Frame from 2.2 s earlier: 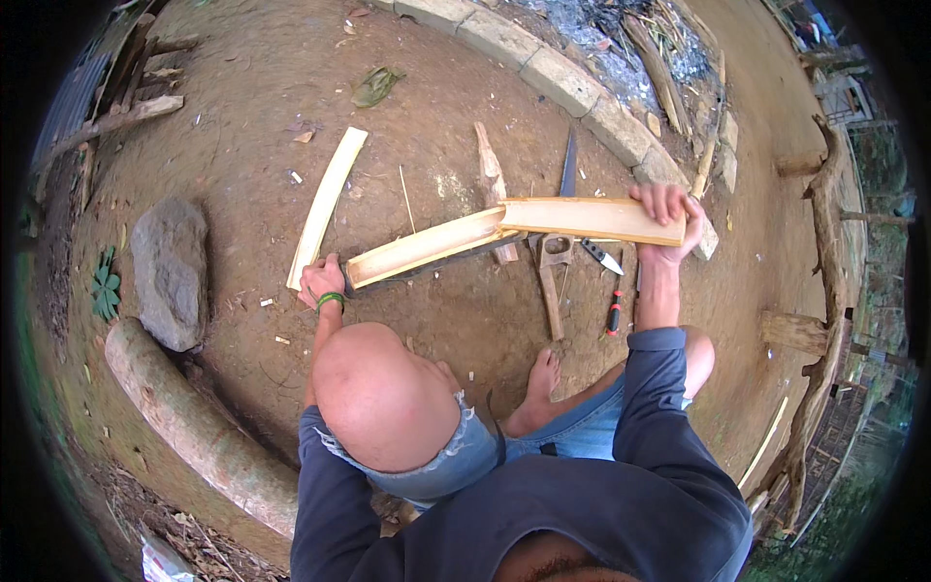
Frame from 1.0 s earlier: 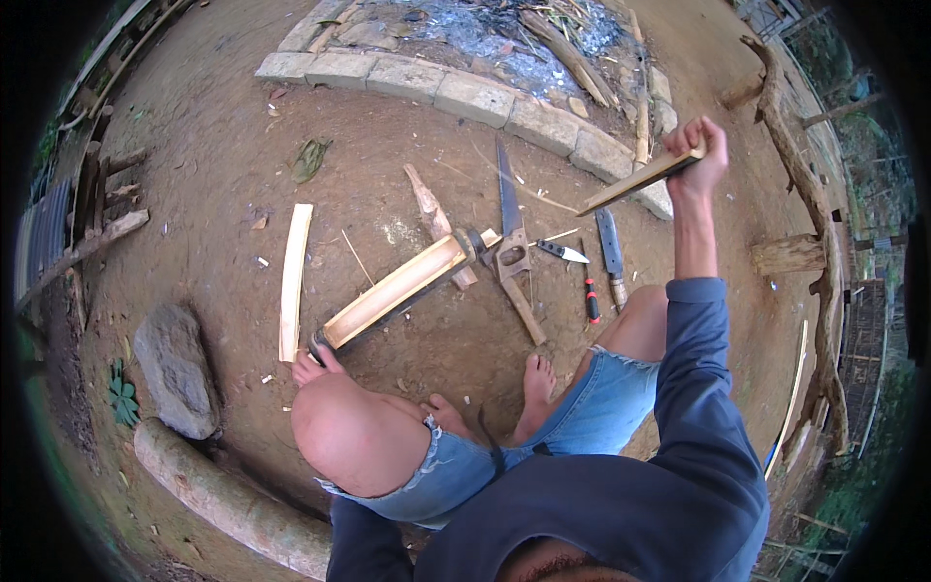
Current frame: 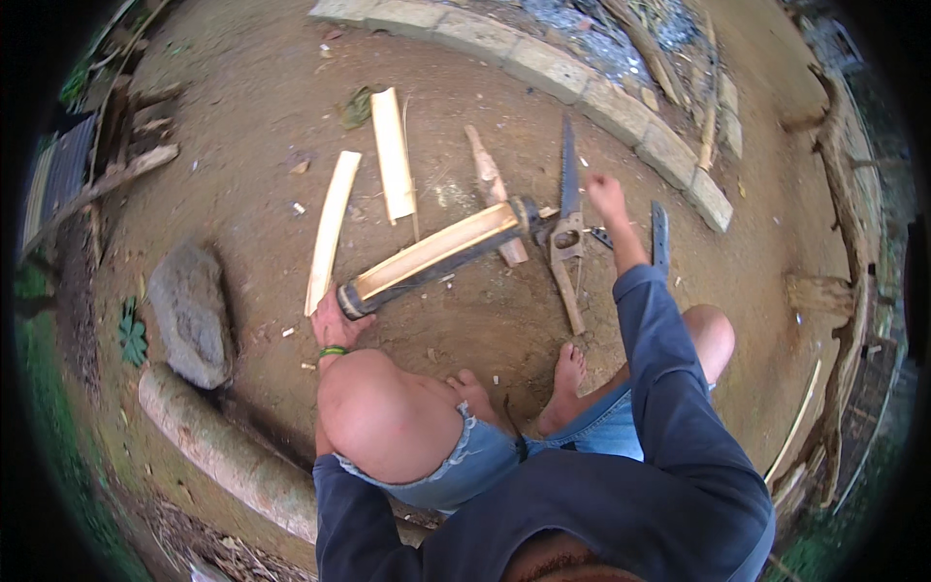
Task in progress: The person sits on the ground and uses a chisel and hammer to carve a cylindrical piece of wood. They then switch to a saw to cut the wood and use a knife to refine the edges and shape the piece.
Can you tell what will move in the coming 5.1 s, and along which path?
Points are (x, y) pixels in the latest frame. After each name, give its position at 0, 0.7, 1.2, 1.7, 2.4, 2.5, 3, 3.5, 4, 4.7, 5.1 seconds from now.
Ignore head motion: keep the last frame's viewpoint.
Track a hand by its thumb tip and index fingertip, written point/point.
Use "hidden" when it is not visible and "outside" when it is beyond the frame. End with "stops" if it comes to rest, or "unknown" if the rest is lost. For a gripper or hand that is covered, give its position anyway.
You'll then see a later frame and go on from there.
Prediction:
bamboo tube with long cut opening: (439, 255) (430, 250) (440, 215) (450, 217) (466, 216) (460, 213) (470, 197) (498, 177) (500, 182) (515, 311) (543, 343)
hand saw with wooden handle: (569, 192) (589, 233) (624, 315) stops
small knife with black handle: (601, 237) (601, 237) (601, 237) (620, 265) (618, 276) (599, 270) (523, 251) (558, 287) (558, 291) (548, 354) (552, 380)
left hand: (371, 322)/(333, 286) (330, 290)/(318, 248) (323, 232)/(328, 172) (317, 255)/(328, 171) (363, 253)/(343, 238) (373, 229)/(346, 223) (434, 190)/(387, 153) (517, 157)/(438, 93) (502, 171)/(452, 112) (517, 372)/(435, 310) (560, 418)/(480, 367)
right hand: (583, 178)/(586, 183) (601, 311)/(606, 297) (618, 279)/(620, 275) (595, 246)/(606, 247) (612, 270)/(626, 271) (599, 266)/(603, 270) (534, 277)/(528, 261) (564, 303)/(546, 308) (559, 304)/(546, 305) (569, 375)/(563, 368) (572, 410)/(579, 397)

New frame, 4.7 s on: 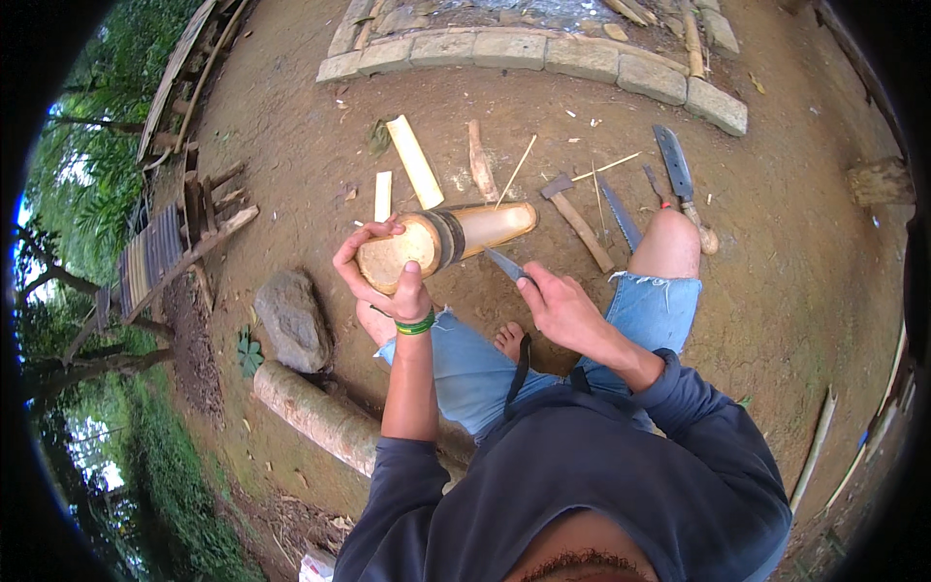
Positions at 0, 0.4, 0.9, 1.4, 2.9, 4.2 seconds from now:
bamboo tube with long cut opening: (451, 236) (475, 251) (485, 258) (481, 240) (454, 206) (425, 213)
small knife with black handle: (514, 271) (513, 289) (547, 252) (546, 236) (538, 245) (533, 231)
left hand: (412, 261)/(358, 234) (445, 288)/(382, 258) (493, 293)/(424, 251) (475, 279)/(408, 236) (422, 238)/(384, 178) (332, 221)/(307, 216)
right hand: (524, 283)/(528, 280) (530, 311)/(537, 301) (561, 265)/(559, 259) (555, 255)/(556, 249) (536, 245)/(540, 263) (537, 226)/(535, 247)

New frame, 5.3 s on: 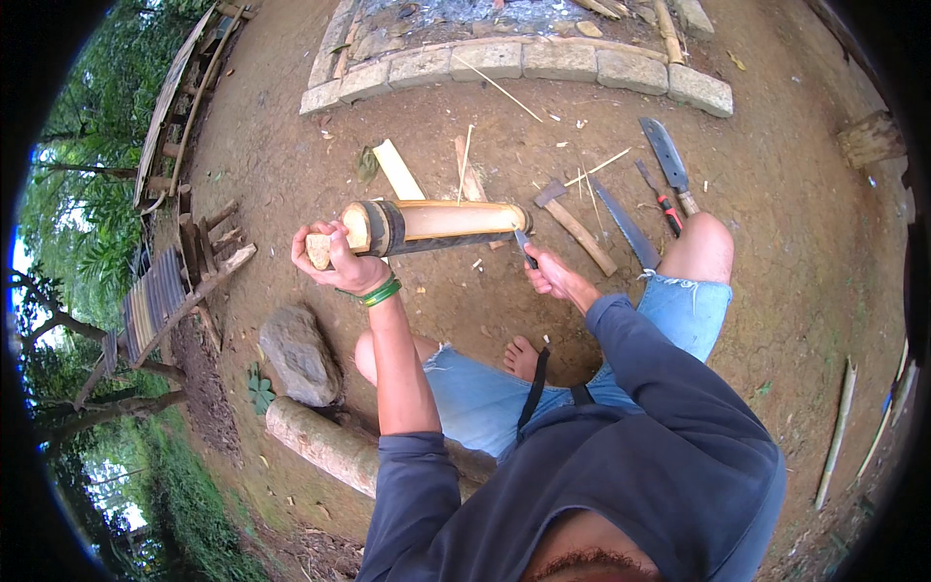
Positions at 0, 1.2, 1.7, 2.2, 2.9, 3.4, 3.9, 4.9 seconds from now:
bamboo tube with long cut opening: (422, 227) (430, 228) (438, 227) (447, 222) (444, 219) (445, 211) (450, 200) (454, 211)
small knife with black handle: (527, 250) (459, 252) (483, 249) (492, 252) (490, 239) (538, 228) (556, 212) (529, 222)
left hand: (334, 233)/(303, 230) (367, 222)/(327, 226) (386, 216)/(351, 228) (417, 205)/(382, 231) (414, 202)/(379, 230) (407, 206)/(366, 234) (376, 174)/(349, 204) (417, 213)/(376, 241)
right hand: (528, 243)/(529, 267) (460, 240)/(459, 268) (495, 263)/(497, 260) (499, 271)/(506, 266) (519, 276)/(518, 261) (546, 241)/(549, 234) (550, 218)/(557, 221) (539, 244)/(541, 239)

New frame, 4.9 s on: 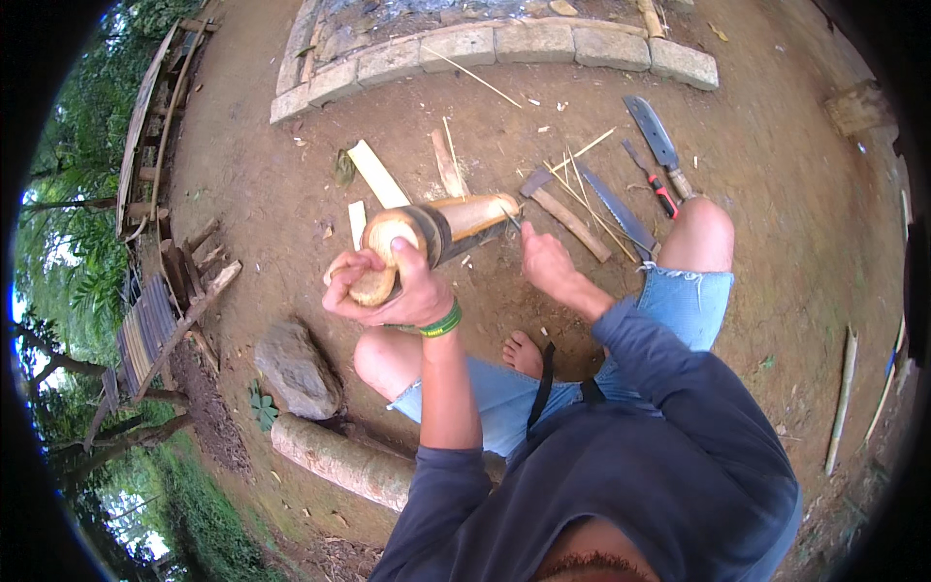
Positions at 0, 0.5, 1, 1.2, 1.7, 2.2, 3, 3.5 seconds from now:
bamboo tube with long cut opening: (433, 230) (430, 221) (413, 240) (433, 241) (438, 228) (457, 213) (462, 249) (453, 246)
small knife with black handle: (515, 221) (476, 250) (462, 246) (511, 228) (512, 216) (524, 214) (487, 272) (498, 282)
left hand: (395, 236)/(355, 271) (384, 217)/(347, 255) (359, 231)/(340, 268) (392, 227)/(363, 265) (394, 232)/(356, 267) (394, 210)/(343, 222) (418, 270)/(346, 250) (417, 274)/(340, 252)
right hand: (527, 244)/(529, 238) (489, 275)/(497, 267) (489, 275)/(488, 260) (524, 248)/(528, 244) (524, 233)/(528, 230) (528, 217)/(533, 219) (503, 294)/(508, 282) (515, 304)/(525, 296)

